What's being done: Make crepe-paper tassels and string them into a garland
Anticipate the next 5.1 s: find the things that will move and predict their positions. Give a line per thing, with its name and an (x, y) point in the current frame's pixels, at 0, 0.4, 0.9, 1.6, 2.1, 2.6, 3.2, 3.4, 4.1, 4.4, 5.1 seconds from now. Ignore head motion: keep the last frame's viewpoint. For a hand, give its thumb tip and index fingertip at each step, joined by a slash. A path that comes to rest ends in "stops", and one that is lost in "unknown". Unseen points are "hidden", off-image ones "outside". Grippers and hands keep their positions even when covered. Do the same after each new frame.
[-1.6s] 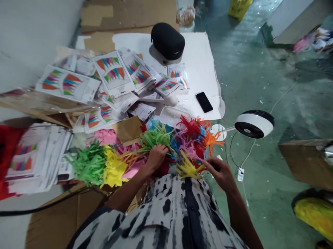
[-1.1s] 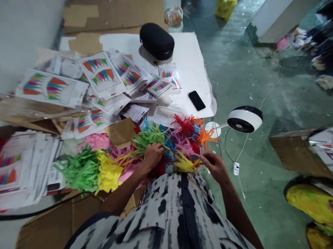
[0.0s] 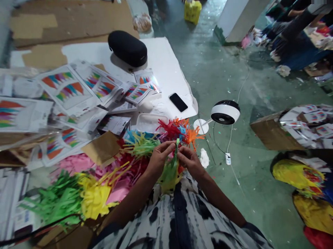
string of multicolored paper tassels: (174, 180) (176, 183) (175, 183) (175, 181) (174, 181) (174, 179) (176, 169) (177, 171) (177, 174) (176, 174) (184, 169)
light green paper tassel: (171, 168) (174, 173) (172, 176) (171, 171) (167, 173) (167, 177) (163, 167) (164, 169) (163, 171) (162, 173) hidden
left hand: (176, 146)/(178, 144) (175, 147)/(177, 147) (174, 151)/(173, 150) (174, 149)/(172, 150) (168, 153)/(167, 147) (171, 155)/(172, 150) (169, 151)/(167, 153) (171, 152)/(168, 155) (176, 154)/(174, 153) (179, 158)/(174, 156) (186, 162)/(187, 159)
right hand: (177, 153)/(179, 156) (178, 155)/(179, 157) (176, 157)/(178, 160) (175, 155)/(176, 157) (172, 160)/(172, 162) (176, 157)/(177, 160) (175, 156)/(177, 161) (175, 155)/(177, 160) (174, 155)/(176, 154) (177, 156)/(177, 157) (191, 151)/(190, 153)

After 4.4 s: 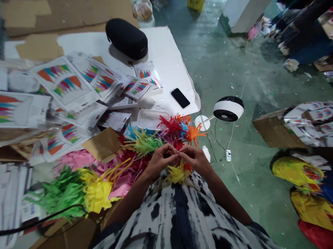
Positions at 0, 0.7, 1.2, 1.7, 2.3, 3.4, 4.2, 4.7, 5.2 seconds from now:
string of multicolored paper tassels: (178, 173) (186, 167) (194, 176) (198, 181) (186, 169) (192, 165) (189, 165) stops
light green paper tassel: (164, 172) hidden hidden hidden (175, 170) (180, 167) (178, 166) (180, 166) (177, 165)
orange paper tassel: (194, 132) (194, 132) (194, 132) (194, 132) (194, 132) (190, 151) stops
left hand: (181, 157)/(176, 155) (189, 160)/(190, 157) (201, 172)/(194, 169) (208, 180)/(201, 178) (194, 153)/(195, 152) (202, 142)/(200, 142) (197, 145)/(195, 143) stops
right hand: (179, 155)/(179, 155) (193, 149)/(193, 151) (205, 150)/(203, 152) (210, 157)/(207, 158) (203, 154)/(201, 157) (201, 148)/(199, 151) (196, 151)/(195, 152) (196, 149)/(195, 152) (197, 147)/(196, 150)

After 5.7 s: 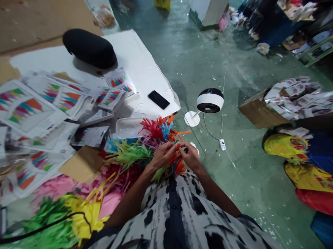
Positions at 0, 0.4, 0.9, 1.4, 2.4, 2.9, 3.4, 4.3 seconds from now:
orange paper tassel: (175, 154) (175, 156) (174, 157) (173, 157) (162, 155) (163, 157) (161, 161) hidden
blue paper tassel: (165, 129) (165, 129) (165, 129) (165, 129) (166, 129) (164, 128) (172, 145) (172, 149)
left hand: (177, 148)/(177, 151) (177, 147)/(175, 149) (173, 147)/(173, 150) (175, 155)/(173, 156) (166, 138)/(168, 140) (172, 139)/(173, 138) stops

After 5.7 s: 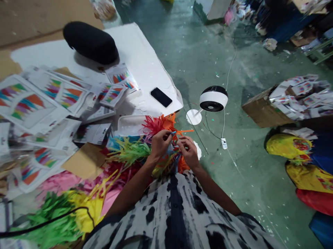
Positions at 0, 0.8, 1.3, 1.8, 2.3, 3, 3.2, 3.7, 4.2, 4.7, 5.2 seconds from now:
blue paper tassel: (172, 148) (175, 152) (174, 157) (174, 158) (175, 160) (162, 156) (162, 155) (163, 159) stops
red paper tassel: (156, 125) (156, 125) (156, 125) (156, 125) (156, 125) (153, 126) (157, 129) (165, 148) stops
left hand: (174, 136)/(174, 135) (180, 145)/(181, 143) (179, 141)/(178, 141) (179, 142)/(180, 140) (175, 151)/(173, 156) (164, 138)/(165, 140) (166, 132)/(165, 130) (173, 137)/(173, 137) stops
right hand: (178, 143)/(178, 145) (179, 142)/(179, 145) (177, 143)/(178, 147) (179, 143)/(179, 145) (186, 141)/(185, 146) (177, 147)/(179, 151) (178, 145)/(178, 148) (172, 147)/(175, 151) (174, 147)/(177, 151) (174, 147)/(176, 151) (177, 146)/(178, 150)

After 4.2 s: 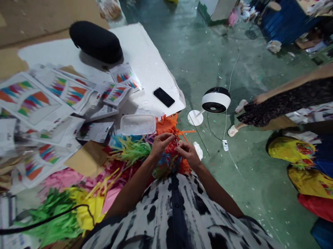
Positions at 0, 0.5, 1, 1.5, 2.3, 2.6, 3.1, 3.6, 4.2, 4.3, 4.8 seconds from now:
left hand: (175, 137)/(174, 137) (176, 137)/(175, 137) (175, 137)/(175, 138) (175, 135)/(175, 136) (177, 139)/(175, 139) (179, 141)/(176, 139) (178, 142)/(176, 142) (179, 144)/(178, 144) (179, 146)/(174, 145) (179, 146)/(175, 145) (178, 153)/(177, 155)
right hand: (176, 147)/(179, 152) (176, 147)/(178, 151) (179, 146)/(180, 150) (177, 148)/(179, 152) (176, 147)/(178, 151) (177, 147)/(178, 151) (177, 146)/(179, 150) (177, 146)/(177, 146) (178, 145)/(178, 146) (178, 145)/(179, 146) (193, 140)/(192, 143)

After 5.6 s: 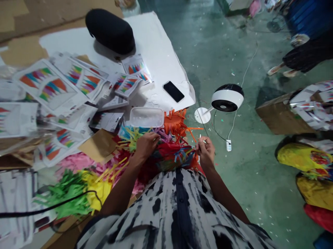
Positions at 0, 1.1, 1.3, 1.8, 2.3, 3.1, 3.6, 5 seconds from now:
pink paper tassel: (160, 134) (175, 129) (175, 137) (174, 144) stops
left hand: (160, 138)/(162, 139) (175, 132)/(174, 131) (180, 136)/(180, 135) (181, 133)/(181, 133) (180, 133)/(178, 134) (179, 132)/(177, 136) (178, 133)/(177, 135) (177, 135)/(173, 134)
right hand: (200, 138)/(200, 141) (185, 139)/(185, 139) (181, 139)/(181, 140) (178, 145)/(180, 148) (178, 145)/(179, 147) (179, 146)/(181, 149) (179, 147)/(180, 150) (180, 141)/(181, 143)

